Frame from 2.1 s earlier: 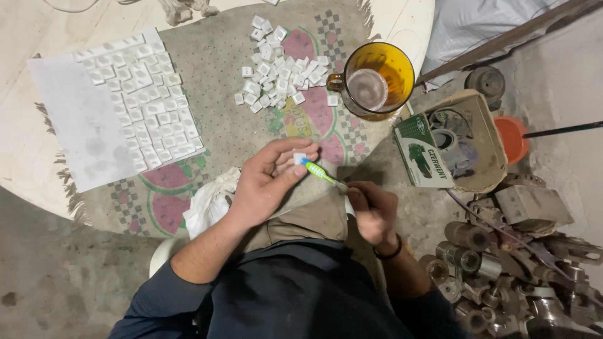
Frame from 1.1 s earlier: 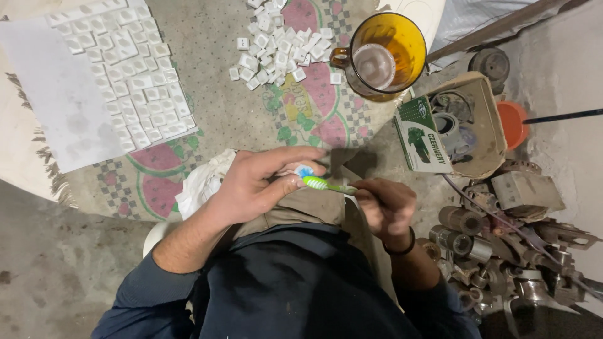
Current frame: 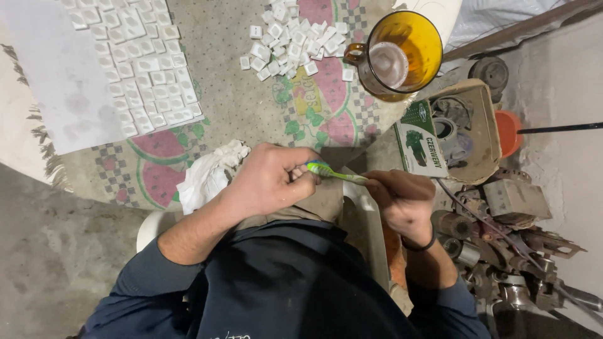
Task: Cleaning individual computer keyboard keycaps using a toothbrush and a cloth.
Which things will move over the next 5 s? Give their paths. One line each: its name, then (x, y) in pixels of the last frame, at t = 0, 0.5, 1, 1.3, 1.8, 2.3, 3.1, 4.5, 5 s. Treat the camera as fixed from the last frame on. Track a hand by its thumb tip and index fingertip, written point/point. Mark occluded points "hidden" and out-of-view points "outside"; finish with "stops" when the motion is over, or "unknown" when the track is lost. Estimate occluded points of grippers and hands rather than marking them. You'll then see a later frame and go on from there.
green toothbrush: (356, 179) (360, 180) (355, 175) (350, 178) (347, 172) (347, 168) (341, 172) (455, 56) (462, 52)
white keycap: (304, 168) (310, 159) (313, 149) (307, 147) (306, 151) (308, 141) (303, 141) hidden hidden
left hand: (310, 179)/(316, 173) (310, 166)/(315, 163) (308, 160)/(322, 154) (304, 154)/(320, 149) (306, 160)/(320, 153) (301, 146)/(322, 134) (296, 143)/(318, 136) (214, 168)/(203, 150) (203, 171)/(195, 151)
right hand: (369, 180)/(369, 175) (374, 184)/(376, 177) (366, 180)/(367, 176) (362, 182)/(362, 179) (358, 176)/(360, 171) (364, 171)/(367, 167) (355, 174)/(360, 173) (466, 99)/(468, 80) (241, 172)/(233, 156)

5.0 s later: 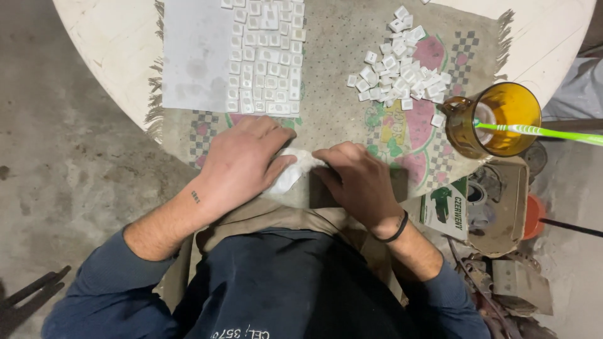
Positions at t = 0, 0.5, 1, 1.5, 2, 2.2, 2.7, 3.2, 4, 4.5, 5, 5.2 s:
crumpled white cloth: (294, 169) (288, 184) (301, 198) (306, 194) (304, 169) (311, 165) (326, 167) (315, 147) (332, 180) (339, 182) (301, 188) (288, 200)
left hand: (292, 160)/(291, 141) (296, 164)/(295, 158) (304, 182)/(305, 175) (304, 169)/(312, 159) (301, 180)/(309, 156) (304, 171)/(310, 158) (306, 166)/(317, 149) (308, 146)/(312, 137) (309, 179)/(325, 169) (322, 189)/(329, 179) (298, 196)/(303, 187) (295, 209)/(300, 197)
right hand: (318, 172)/(317, 155) (312, 170)/(308, 155) (330, 178)/(325, 166) (332, 169)/(327, 161) (328, 173)/(335, 161) (320, 175)/(328, 161) (336, 178)/(349, 163) (324, 169)/(325, 146) (346, 196)/(347, 184) (346, 199)/(360, 177) (311, 200)/(318, 191) (315, 210)/(324, 197)

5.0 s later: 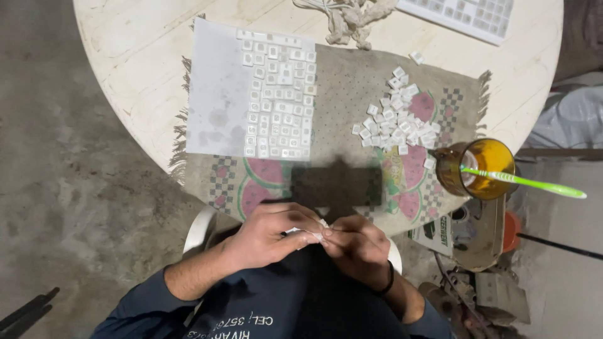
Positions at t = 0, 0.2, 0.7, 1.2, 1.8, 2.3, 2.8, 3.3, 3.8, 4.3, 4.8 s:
crumpled white cloth: (316, 230) (304, 241) (309, 276) (323, 288) (324, 265) (328, 265) (329, 249) (319, 237) (320, 228) (320, 217) (320, 219)
left hand: (314, 238)/(318, 230) (312, 251)/(316, 240) (312, 287)/(320, 275) (322, 299)/(336, 292) (320, 277)/(323, 267) (327, 272)/(333, 263) (323, 254)/(333, 247) (315, 241)/(322, 215) (312, 231)/(319, 212) (303, 217)/(311, 215) (329, 232)/(328, 208)
right hand: (322, 239)/(330, 232) (325, 247)/(334, 236) (330, 276)/(335, 266) (344, 288)/(346, 283) (336, 268)/(336, 259) (348, 275)/(343, 260) (336, 256)/(345, 247) (332, 239)/(341, 231) (339, 236)/(342, 218) (337, 225)/(337, 207) (334, 227)/(339, 215)

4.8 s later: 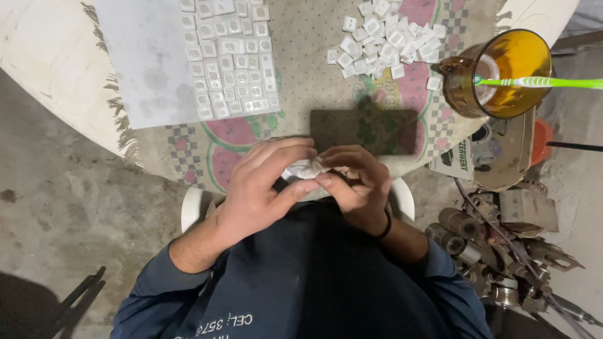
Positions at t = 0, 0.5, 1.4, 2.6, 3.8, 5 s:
crumpled white cloth: (303, 170) (308, 178) (292, 171) (309, 183) (350, 128) (348, 132)
white keycap: hidden hidden (322, 150) hidden hidden outside
left hand: (313, 186)/(307, 158) (303, 171)/(310, 157) (287, 156)/(290, 146) (300, 179)/(304, 156) (227, 153)/(238, 128) (143, 8)/outside
right hand: (324, 176)/(329, 161) (329, 163)/(336, 155) (332, 148)/(330, 120) (321, 172)/(319, 156) (380, 138)/(376, 127) (368, 149)/(368, 142)

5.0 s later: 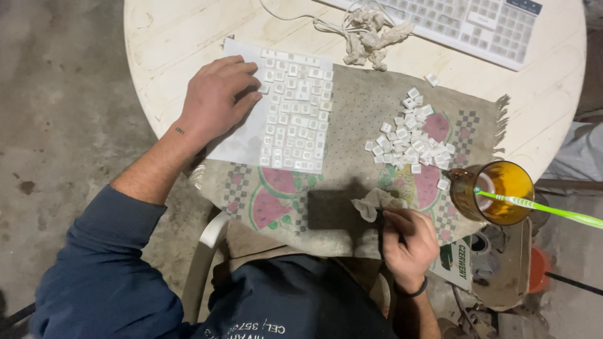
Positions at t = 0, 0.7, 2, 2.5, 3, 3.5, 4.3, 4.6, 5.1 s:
crumpled white cloth: (375, 202) (377, 203) (361, 244) (363, 246) (370, 225) (373, 219) (323, 220) (297, 211) (264, 224)
left hand: (258, 97)/(255, 88) (262, 93)/(254, 85) (372, 226)/(393, 185) (374, 267)/(406, 190) (335, 244)/(386, 183) (303, 207)/(365, 170) (329, 231)/(334, 207) (295, 210)/(298, 201) (279, 220)/(293, 193)
right hand: (389, 219)/(390, 212) (388, 220)/(388, 213) (368, 243)/(373, 216) (368, 246)/(378, 233) (371, 229)/(381, 231) (372, 228)/(378, 227) (341, 237)/(354, 222) (345, 249)/(351, 242) (417, 171)/(415, 164)

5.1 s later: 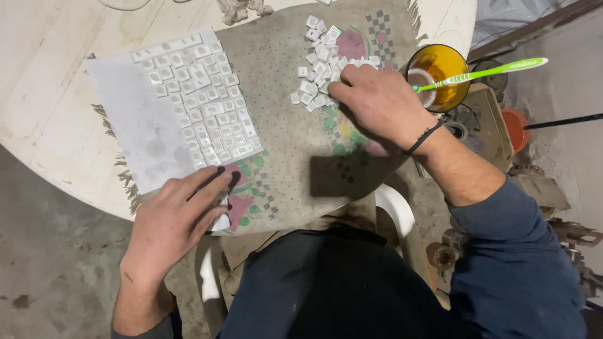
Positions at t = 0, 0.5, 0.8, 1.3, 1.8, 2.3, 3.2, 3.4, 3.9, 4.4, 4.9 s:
green toothbrush: (477, 74) (477, 74) (477, 74) (497, 91) (485, 98) (501, 107) (392, 179) (393, 177) (392, 179) (390, 183) (387, 184)
crumpled white cloth: (220, 217) (206, 199) stops
white keycap: hidden (319, 155) (335, 196) (330, 187) (321, 183) (330, 176) (358, 150) (363, 159) (367, 170) (356, 158) (365, 154)
left hand: (224, 210)/(226, 178) (273, 203)/(273, 172) (331, 201)/(335, 184) (328, 200)/(327, 183) (319, 197)/(315, 178) (329, 187)/(325, 170) (357, 161)/(356, 143) (364, 169)/(362, 152) (367, 181)/(365, 168) (357, 170)/(357, 151) (361, 164)/(364, 150)
right hand: (347, 102)/(342, 95) (336, 159)/(320, 153) (366, 199)/(345, 191) (486, 94)/(496, 65) (490, 97)/(491, 92) (497, 122)/(498, 100) (385, 190)/(393, 182) (386, 186)/(394, 179) (388, 185)/(396, 179) (385, 191)/(391, 183) (382, 192)/(392, 185)

